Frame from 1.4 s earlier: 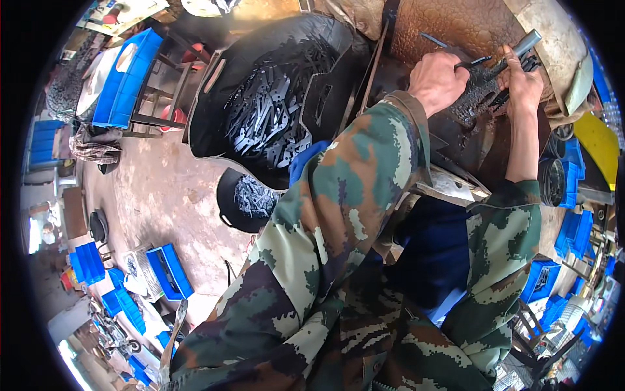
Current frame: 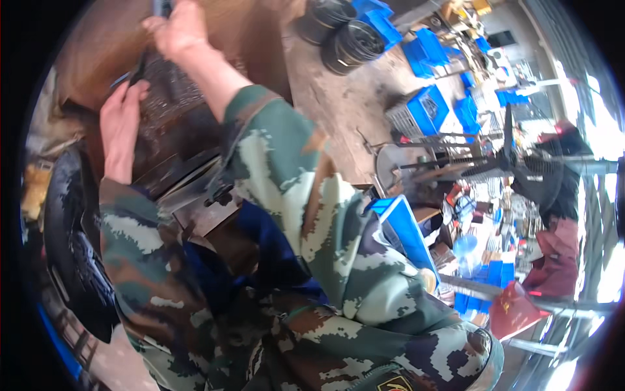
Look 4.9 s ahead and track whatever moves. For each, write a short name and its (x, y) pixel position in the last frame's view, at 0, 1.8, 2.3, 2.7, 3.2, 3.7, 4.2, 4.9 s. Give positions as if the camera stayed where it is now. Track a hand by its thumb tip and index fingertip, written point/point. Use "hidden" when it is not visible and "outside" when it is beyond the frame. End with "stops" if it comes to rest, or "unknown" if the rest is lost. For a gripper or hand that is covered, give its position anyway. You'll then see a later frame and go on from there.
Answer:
hinged metal clamp plate with lever handle: (164, 34) hidden hidden hidden (177, 41) (219, 158) (213, 168) (213, 168)
bundle of dark metal blanks: hidden hidden hidden hidden hidden (223, 153) (236, 107) (240, 77)
flat metal plier blank: (137, 73) hidden hidden hidden (134, 65) (162, 71) (161, 87) (173, 89)

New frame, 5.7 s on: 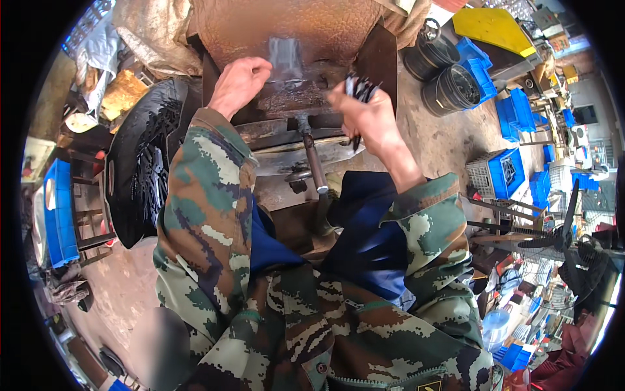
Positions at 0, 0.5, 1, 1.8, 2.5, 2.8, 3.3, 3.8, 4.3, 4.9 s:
hinged metal clamp plate with lever handle: (309, 143) (325, 136) (307, 35) (305, 32) (314, 26) (311, 27) (312, 28) (302, 26) stops
bundle of dark metal blanks: (359, 103) (344, 135) (338, 24) (327, 31) (333, 30) (330, 29) (327, 25) (314, 25) stops
flat metal plier blank: hidden hidden hidden hidden (161, 168) (147, 172) (241, 83) (308, 65) (328, 79) (323, 65)
left hand: (266, 72)/(268, 69) (276, 40)/(278, 38) (265, 37)/(269, 33) (152, 158)/(153, 155) (164, 173)/(157, 170) (144, 169)/(141, 165) (227, 95)/(240, 84) (309, 80)/(309, 76) (323, 92)/(321, 84) (325, 81)/(319, 76)
right hand: (336, 99)/(339, 99) (321, 149)/(315, 125) (313, 8)/(315, 14) (310, 3)/(310, 7) (313, 3)/(312, 7) (306, 3)/(308, 8) (299, 5)/(305, 11) (291, 4)/(299, 8) (293, 8)/(300, 11) (295, 7)/(301, 9)

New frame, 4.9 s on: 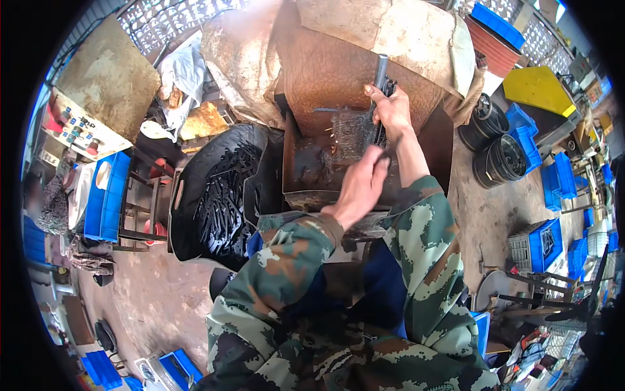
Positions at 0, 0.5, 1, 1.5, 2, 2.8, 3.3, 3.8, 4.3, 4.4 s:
hinged metal clamp plate with lever handle: (374, 106) (373, 106) (372, 101) (374, 101) (374, 102) (368, 222) (358, 216) stops
bundle of dark metal blanks: (384, 109) (384, 108) (383, 113) (387, 113) (389, 112) (382, 225) (407, 162) (389, 155) (417, 171) (422, 175)
flat metal plier blank: (329, 109) (329, 109) (329, 109) (329, 109) (329, 109) hidden hidden hidden (409, 161) (411, 163)
flat metal plier blank: (387, 152) (392, 152) (362, 105) (343, 109) (350, 113) (347, 133) (354, 149) (369, 139) (354, 137) (362, 144)
left hand: (387, 166)/(382, 161) (390, 164)/(387, 158) (364, 119)/(364, 122) (342, 118)/(345, 127) (350, 122)/(349, 128) (345, 139)/(341, 136) (347, 156)/(344, 149) (369, 144)/(373, 151) (344, 146)/(343, 145) (349, 152)/(348, 149)
right hand: (365, 88)/(370, 90) (365, 89)/(368, 91) (366, 89)/(372, 92) (369, 89)/(372, 90) (370, 89)/(373, 90) (379, 232)/(368, 217) (389, 154)/(388, 156) (387, 131)/(382, 133) (426, 142)/(418, 147) (433, 145)/(424, 152)

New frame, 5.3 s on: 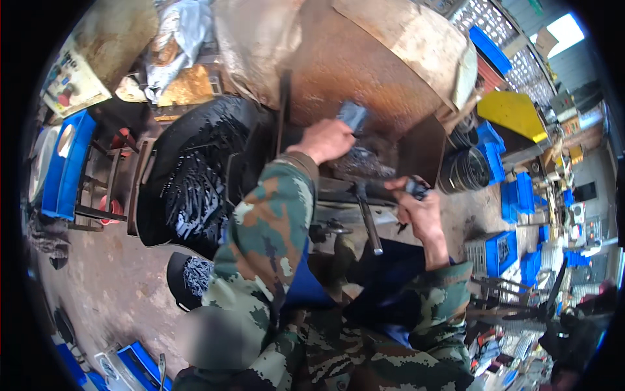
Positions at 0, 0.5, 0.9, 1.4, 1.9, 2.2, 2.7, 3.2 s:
hinged metal clamp plate with lever handle: (364, 207) (368, 208) (395, 160) (386, 104) (377, 100) stops
bundle of dark metal blanks: (413, 195) (377, 223) (408, 161) (404, 110) (399, 120) (390, 118) (442, 134) (454, 188)
flat metal plier blank: (335, 106) (328, 92) stops
flat metal plier blank: hidden (326, 113) (333, 90) (353, 92) (363, 90) (357, 84) (396, 98) hidden
left hand: (346, 138)/(344, 137) (321, 118)/(317, 121) (313, 97)/(319, 97) (349, 100)/(346, 99) (357, 100)/(357, 101) (364, 95)/(374, 99) (401, 108)/(412, 111) (463, 180)/(462, 172)
right hand: (397, 195)/(395, 186) (368, 229)/(363, 211) (375, 151)/(379, 144) (391, 81)/(388, 83) (409, 84)/(406, 83) (417, 87)/(409, 89) (446, 118)/(451, 109) (434, 199)/(431, 191)

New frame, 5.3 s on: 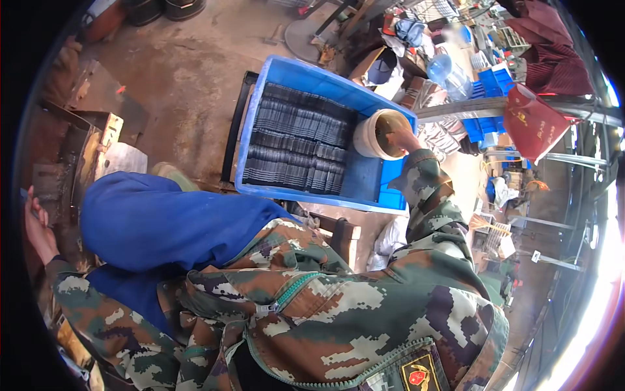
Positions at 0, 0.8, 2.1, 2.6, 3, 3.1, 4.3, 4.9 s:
bundle of dark metal blanks: (393, 137) (394, 133) (261, 156) (270, 138) (272, 139) (267, 144) hidden hidden
right hand: (388, 136)/(391, 140) (401, 141)/(402, 149) (251, 141)/(253, 154) (266, 134)/(271, 134) (267, 133)/(271, 129) (263, 138)/(265, 133) unknown

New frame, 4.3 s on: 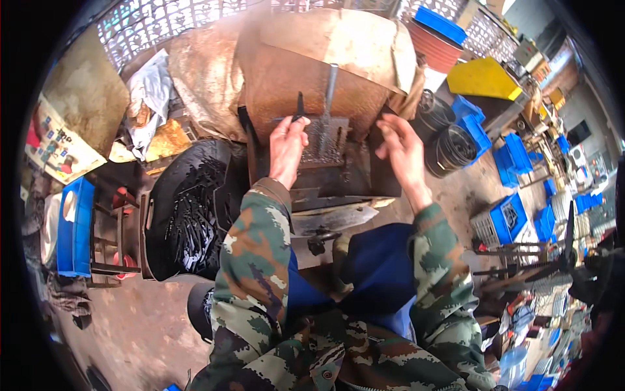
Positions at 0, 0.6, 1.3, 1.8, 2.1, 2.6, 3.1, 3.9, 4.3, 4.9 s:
hinged metal clamp plate with lever handle: (326, 115) (327, 114) (333, 113) (333, 108) (338, 126) (337, 214) (334, 209) stops
flat metal plier blank: hidden (282, 121) (282, 121) (282, 121) (282, 121) hidden hidden (339, 150) (341, 154) (357, 172)
flat metal plier blank: (299, 110) (300, 116) (311, 111) (315, 111) (311, 108) (307, 133) (300, 150) (303, 132) (308, 154) hidden
left hand: (300, 121)/(307, 122) (308, 124)/(313, 128) (311, 117)/(312, 120) (315, 118)/(314, 124) (313, 117)/(310, 122) (305, 139)/(301, 136) (294, 153)/(294, 151) (301, 142)/(303, 147) (297, 160)/(304, 158) (297, 151)/(294, 149)
right hand: (385, 130)/(386, 120) (327, 102)/(332, 103) (329, 96)/(333, 95) (327, 96)/(330, 96) (333, 118)/(333, 117) (347, 219)/(334, 214) (349, 172)/(343, 165) (353, 141)/(348, 143) (354, 146)/(348, 147) (345, 170)/(347, 178)

